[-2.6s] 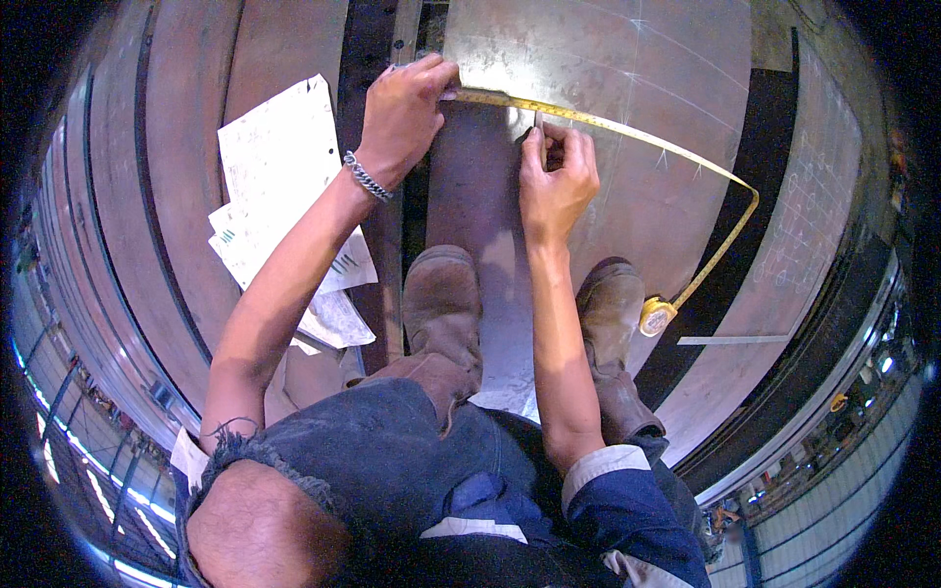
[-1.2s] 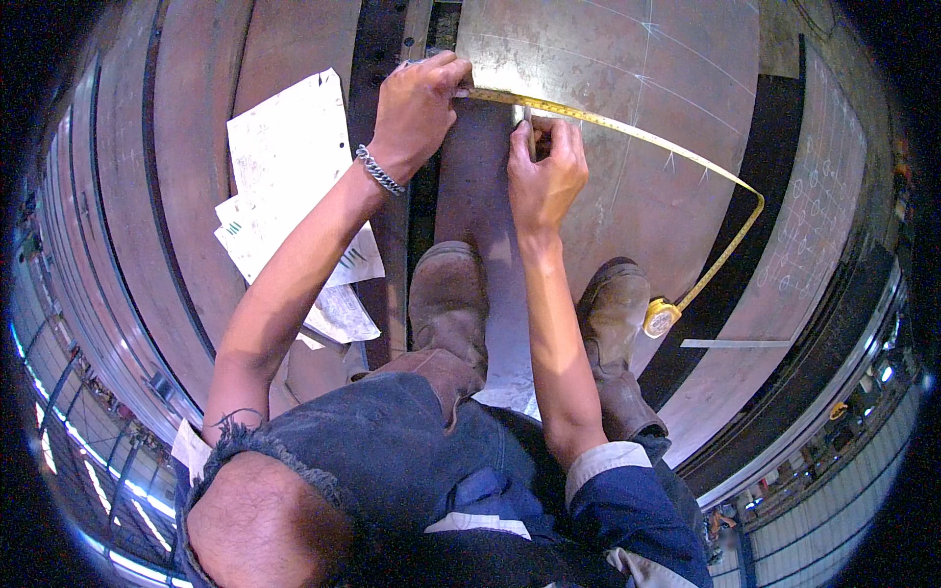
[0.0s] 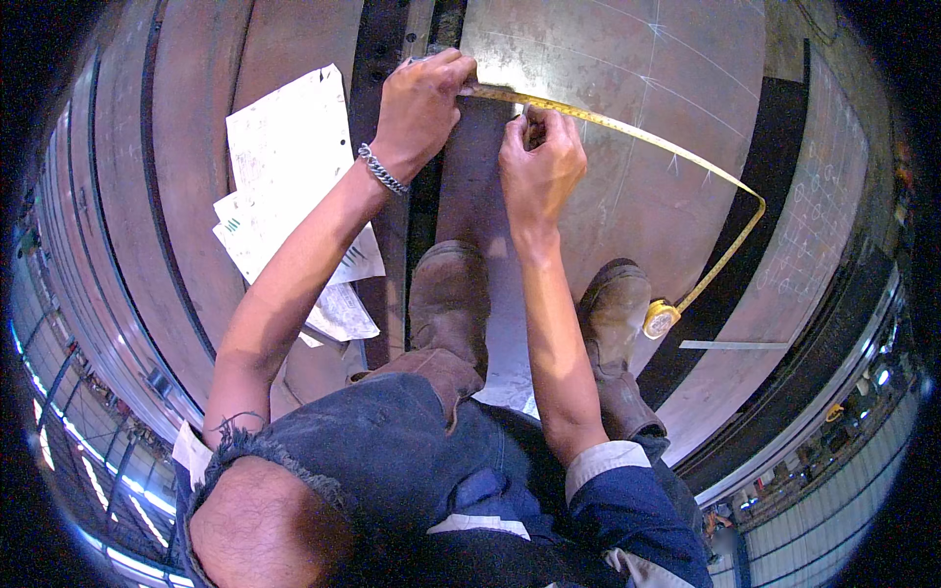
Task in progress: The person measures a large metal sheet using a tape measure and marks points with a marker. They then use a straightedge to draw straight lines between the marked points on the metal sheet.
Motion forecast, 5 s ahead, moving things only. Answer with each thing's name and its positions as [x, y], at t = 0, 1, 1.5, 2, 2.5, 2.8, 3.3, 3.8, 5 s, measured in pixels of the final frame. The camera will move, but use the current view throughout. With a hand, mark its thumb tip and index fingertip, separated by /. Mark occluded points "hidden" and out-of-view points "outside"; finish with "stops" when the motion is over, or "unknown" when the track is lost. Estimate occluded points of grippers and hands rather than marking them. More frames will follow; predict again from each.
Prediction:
yellow tape measure: [660, 318] [661, 318] [660, 318] [672, 316] [664, 319] [663, 317] [664, 321] [669, 342] [680, 335]
white chalk marker: [526, 123] [531, 127] [530, 127] [594, 141] [631, 132] [621, 126] [646, 112] hidden hidden
left hand: [451, 92]/[465, 76] [453, 90]/[465, 76] [447, 93]/[464, 76] [448, 89]/[463, 75] [446, 90]/[460, 77] [444, 96]/[459, 80] [448, 76]/[454, 67] [369, 17]/[374, 5] [61, 145]/[60, 134]
right hand: [522, 121]/[532, 111] [527, 122]/[536, 111] [525, 123]/[534, 109] [592, 145]/[604, 140] [615, 128]/[631, 125] [597, 127]/[614, 120] [629, 104]/[640, 102] unknown

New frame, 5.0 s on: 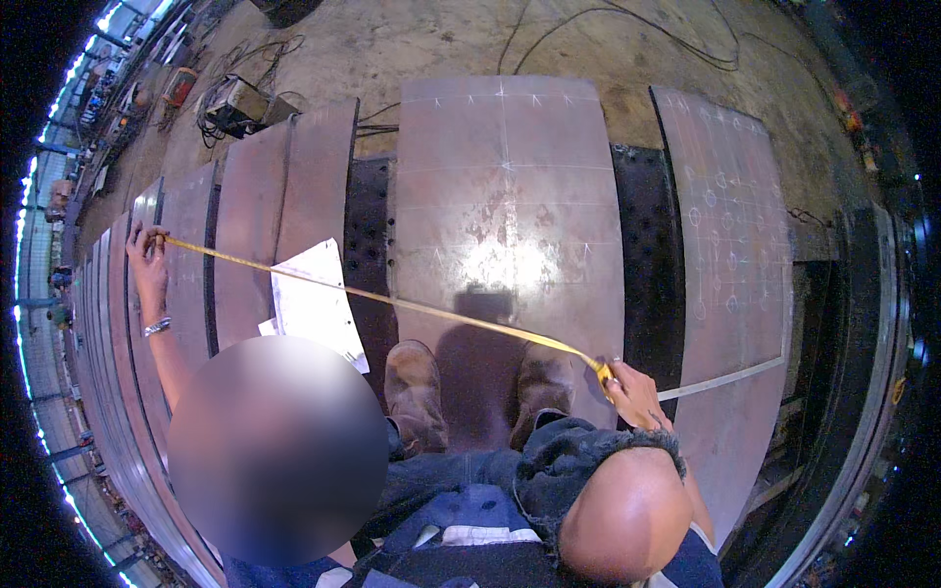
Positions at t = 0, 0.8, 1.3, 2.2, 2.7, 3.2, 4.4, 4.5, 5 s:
yellow tape measure: [606, 376] [504, 370] [497, 394] stops
white chalk marker: hidden hidden hidden [699, 399] [772, 380] hidden hidden hidden hidden
L-shaped steel square: [753, 370] [753, 370] [753, 370] [757, 374] [796, 337] [688, 151] [576, 175] [574, 185] [578, 165]
left hand: [166, 236]/[166, 228] [386, 350]/[399, 339] [344, 304]/[350, 303] [325, 295]/[330, 297] [304, 316]/[313, 316] [360, 376]/[361, 373] [257, 237]/[259, 242] [283, 192]/[281, 198] [499, 104]/[493, 88]
right hand: [607, 385]/[614, 370] [493, 386]/[514, 365] [533, 353]/[534, 347] [689, 380]/[692, 391] [773, 355]/[762, 349] [689, 272]/[685, 267] [585, 308]/[601, 294] [584, 320]/[601, 309] [578, 341]/[595, 324]

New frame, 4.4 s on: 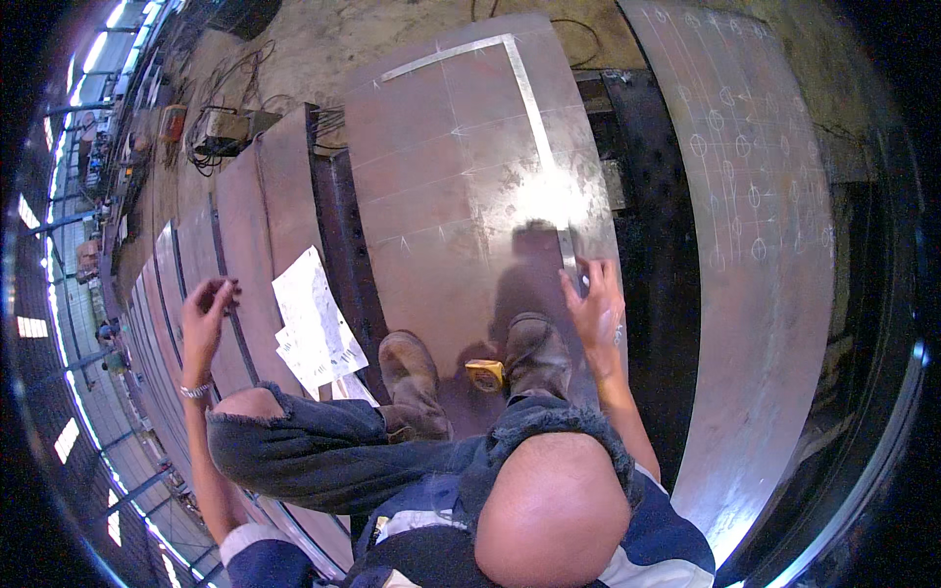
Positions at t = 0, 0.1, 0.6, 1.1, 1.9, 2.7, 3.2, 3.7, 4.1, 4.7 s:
L-shaped steel square: [535, 125] [541, 133] [533, 87] [528, 80] [532, 78] [542, 85] [543, 111] stops
left hand: [225, 283]/[231, 284] [230, 242]/[234, 244] [420, 76]/[412, 61] [485, 48]/[482, 36] [490, 42]/[485, 34] [491, 39]/[485, 32] [485, 34]/[478, 29] stops
right hand: [563, 275]/[581, 255] [566, 287]/[584, 271] [564, 308]/[581, 289] [563, 314]/[576, 301] [561, 313]/[572, 298] [559, 310]/[573, 295] [558, 305]/[574, 294] stops

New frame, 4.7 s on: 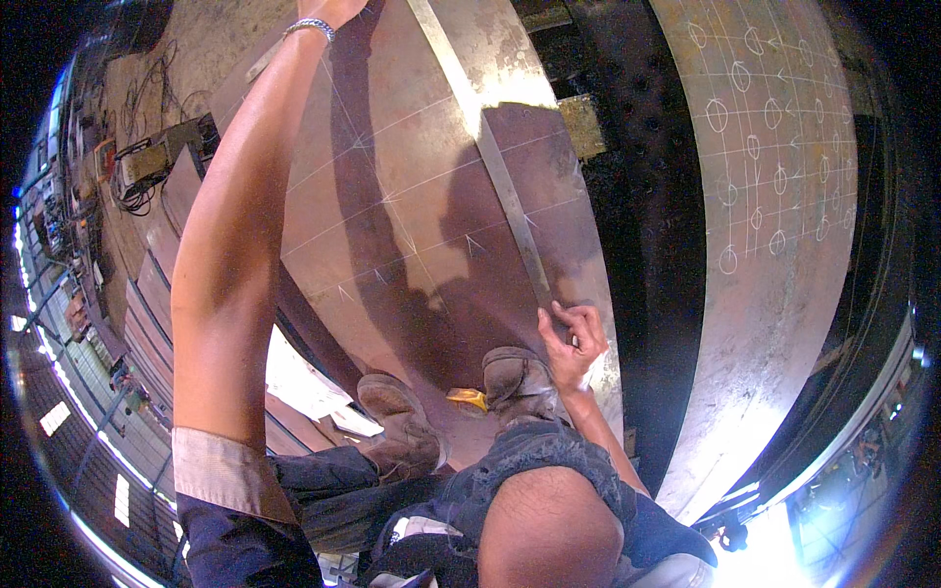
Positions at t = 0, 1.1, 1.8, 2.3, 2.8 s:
L-shaped steel square: [479, 129] [457, 81] [452, 74] [461, 109] [464, 85]
left hand: outside outside outside [405, 2]/outside [431, 39]/outside

